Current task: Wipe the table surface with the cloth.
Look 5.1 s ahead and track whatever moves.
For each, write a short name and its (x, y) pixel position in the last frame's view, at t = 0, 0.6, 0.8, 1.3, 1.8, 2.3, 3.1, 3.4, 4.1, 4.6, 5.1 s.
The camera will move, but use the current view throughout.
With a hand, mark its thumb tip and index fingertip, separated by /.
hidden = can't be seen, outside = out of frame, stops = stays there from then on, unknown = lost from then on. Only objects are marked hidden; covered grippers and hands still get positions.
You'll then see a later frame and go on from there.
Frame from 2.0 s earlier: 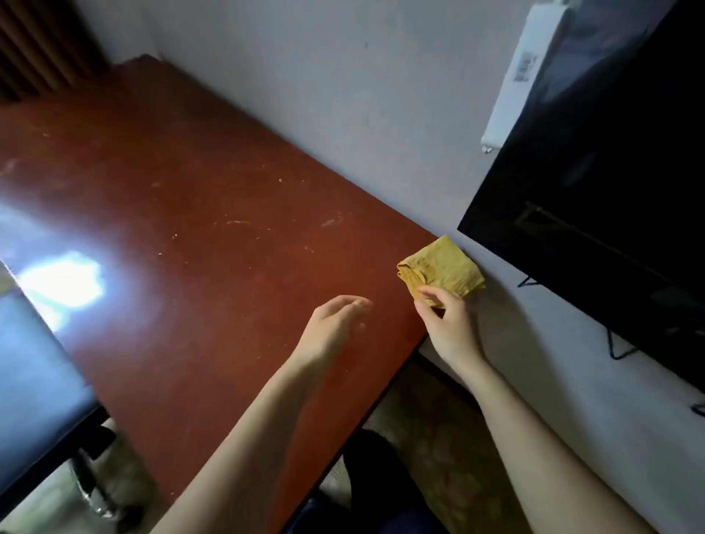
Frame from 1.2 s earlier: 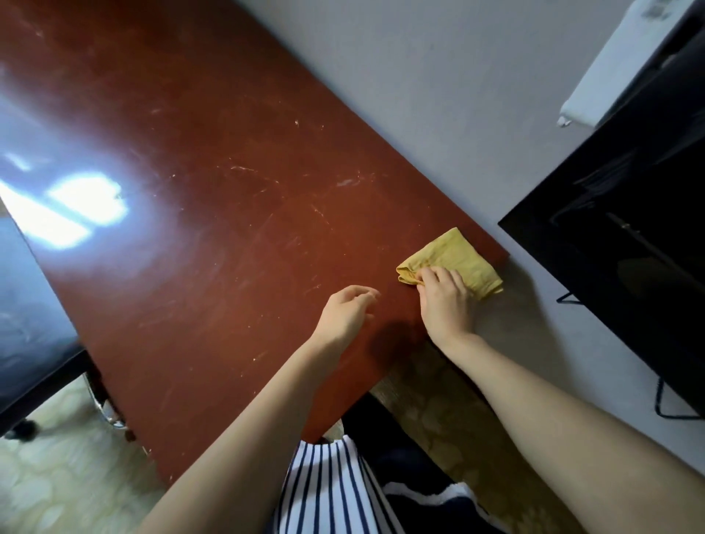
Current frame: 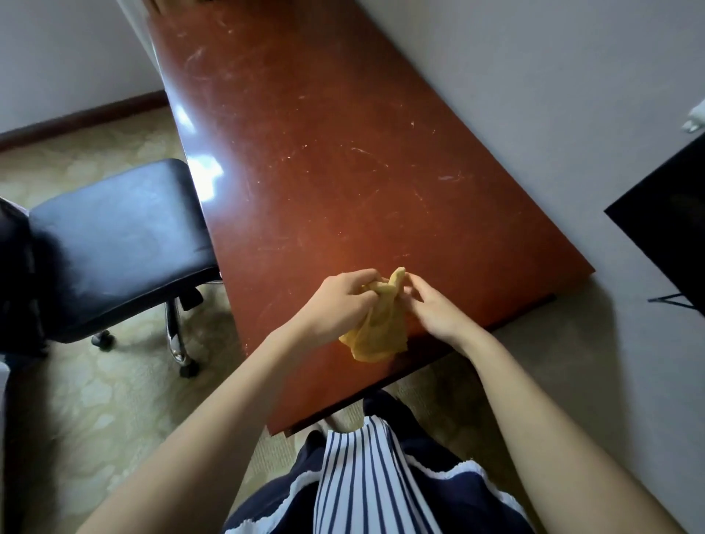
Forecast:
yellow cloth: (378, 320) (389, 310) (369, 322) (364, 314) (458, 249) (338, 321) (268, 296) (236, 319) (351, 334) (307, 260) (291, 350)
left hand: (373, 295)/(391, 300) (361, 306)/(365, 302) (357, 311)/(353, 310) (330, 319)/(329, 311) (328, 327)/(335, 322) (282, 350)/(248, 309) (263, 407)/(207, 361) (223, 423)/(180, 406) (278, 388)/(256, 373) (274, 390)/(247, 372) (260, 345)/(234, 318)
right hand: (391, 284)/(391, 269) (405, 275)/(406, 269) (371, 309)/(370, 284) (372, 342)/(359, 323) (459, 266)/(457, 251) (344, 348)/(336, 326) (283, 303)/(273, 299) (250, 328)/(240, 326) (367, 325)/(353, 334) (313, 272)/(302, 263) (308, 367)/(284, 356)

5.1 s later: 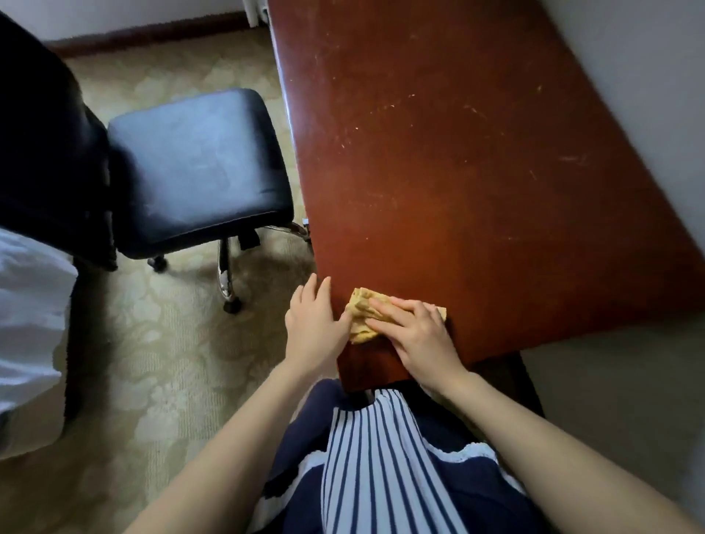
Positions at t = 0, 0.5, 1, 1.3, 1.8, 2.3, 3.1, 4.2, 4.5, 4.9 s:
yellow cloth: (379, 315) (482, 330) (657, 253) (659, 215) (546, 273) (681, 285) (553, 213) (640, 209) (570, 190) (470, 249)
left hand: (349, 302)/(324, 269) (430, 305)/(424, 256) (463, 281)/(453, 238) (471, 286)/(457, 242) (495, 312)/(462, 240) (486, 327)/(463, 241) (482, 326)/(461, 240) (484, 326)/(465, 238) (476, 299)/(451, 237) (447, 310)/(417, 247)
right hand: (390, 335)/(368, 318) (493, 369)/(479, 334) (659, 279)/(648, 255) (652, 233)/(649, 208) (559, 302)/(541, 274) (692, 319)/(677, 286) (564, 230)/(542, 208) (650, 223)/(632, 203) (579, 203)/(558, 186) (484, 261)/(458, 249)

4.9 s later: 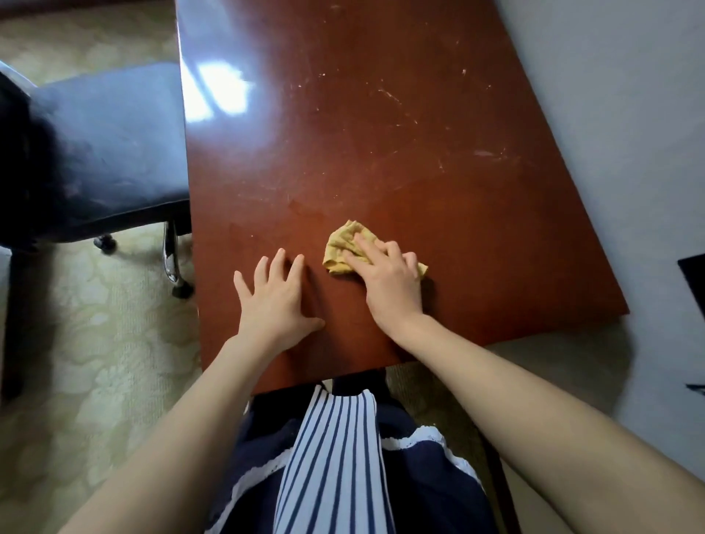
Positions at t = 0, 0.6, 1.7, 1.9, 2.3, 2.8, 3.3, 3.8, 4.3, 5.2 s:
yellow cloth: (355, 250) (418, 274) (230, 320) (229, 349) (235, 373) (206, 281) (205, 210) (204, 124) (237, 159) (352, 221)
left hand: (327, 315)/(298, 246) (279, 300)/(255, 248) (202, 313)/(206, 263) (204, 322)/(209, 265) (196, 311)/(209, 265) (161, 262)/(185, 225) (160, 210)/(181, 170) (174, 135)/(186, 102) (211, 160)/(245, 135) (209, 164)/(248, 147)
right hand: (367, 263)/(344, 249) (446, 301)/(415, 282) (246, 337)/(226, 325) (244, 367)/(226, 355) (248, 396)/(224, 381) (214, 297)/(199, 279) (208, 225)/(201, 207) (200, 138)/(191, 124) (229, 185)/(226, 165) (343, 241)/(361, 219)

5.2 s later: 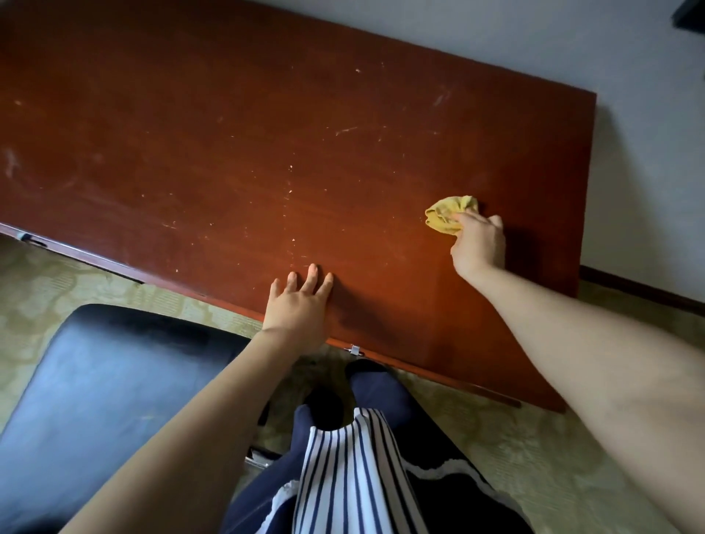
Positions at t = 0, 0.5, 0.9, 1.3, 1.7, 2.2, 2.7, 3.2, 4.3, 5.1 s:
yellow cloth: (455, 217) (367, 309) (442, 290) (443, 194) (380, 203) (328, 294) (427, 290) (481, 247) (428, 181) (487, 107)
left hand: (329, 309)/(330, 266) (328, 302)/(331, 266) (338, 309)/(332, 265) (330, 312)/(333, 264) (297, 318)/(298, 277) (274, 304)/(275, 262) (341, 289)/(345, 240) (398, 262)/(380, 210) (419, 225)/(404, 182) (422, 249)/(403, 181)
right hand: (473, 231)/(454, 210) (389, 321)/(364, 319) (473, 303)/(444, 292) (457, 210)/(441, 191) (395, 213)/(370, 200) (351, 307)/(322, 295) (462, 315)/(430, 293) (479, 272)/(478, 234) (423, 194)/(415, 168) (484, 112)/(482, 90)

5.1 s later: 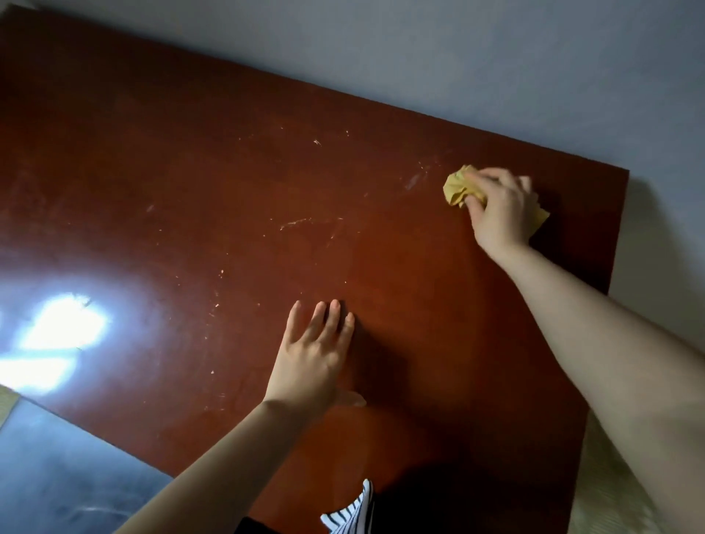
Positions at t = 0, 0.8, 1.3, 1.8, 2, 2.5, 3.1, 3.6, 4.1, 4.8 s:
yellow cloth: (474, 192) (397, 291) (518, 209) (502, 211) (446, 287) (413, 266) (407, 129) (331, 205) (381, 311) (372, 122)
left hand: (369, 393)/(352, 299) (352, 393)/(353, 299) (357, 391)/(355, 301) (353, 386)/(356, 299) (353, 384)/(356, 299) (353, 347)/(356, 294) (313, 277)/(297, 223) (324, 322)/(283, 241) (334, 361)/(294, 263) (288, 290)/(249, 209)
right hand: (470, 197)/(469, 170) (403, 305)/(380, 285) (522, 217)/(510, 191) (500, 220)/(500, 191) (445, 300)/(431, 270) (423, 278)/(395, 256) (407, 128)/(402, 104) (334, 210)/(313, 192) (393, 319)/(361, 309) (370, 124)/(367, 100)

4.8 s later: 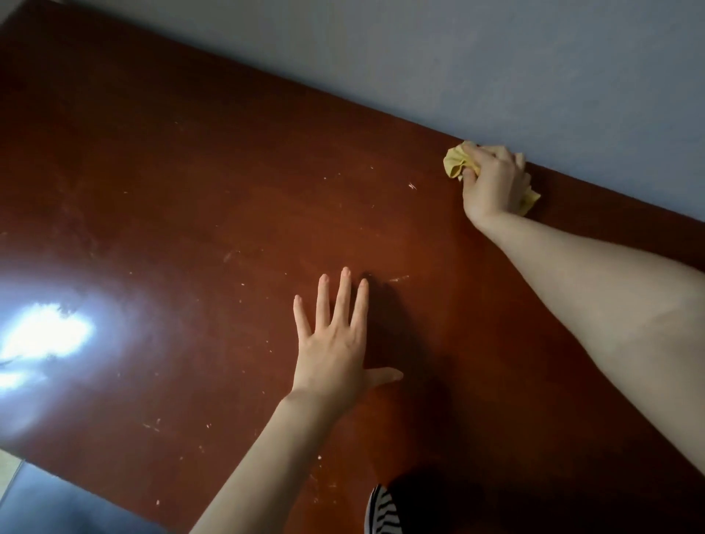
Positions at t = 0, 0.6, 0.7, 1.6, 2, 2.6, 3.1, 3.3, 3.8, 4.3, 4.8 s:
yellow cloth: (469, 166) (402, 244) (405, 283) (605, 264) (617, 211) (561, 370) (496, 502) (456, 474) (392, 290) (371, 308) (407, 481)
left hand: (402, 363)/(359, 271) (406, 373)/(359, 281) (415, 382)/(361, 287) (490, 394)/(465, 288) (487, 390)/(466, 285) (493, 420)/(470, 325) (437, 500)/(383, 400) (414, 485)/(356, 388) (404, 475)/(342, 384) (400, 477)/(334, 398) outside/(306, 461)
right hand: (468, 169)/(465, 142) (401, 253)/(387, 228) (406, 294)/(390, 271) (604, 274)/(602, 245) (614, 212)/(622, 187) (557, 382)/(550, 352) (498, 517)/(472, 512) (463, 480)/(435, 476) (393, 293)/(370, 275) (372, 313)/(347, 291) (413, 492)/(382, 489)

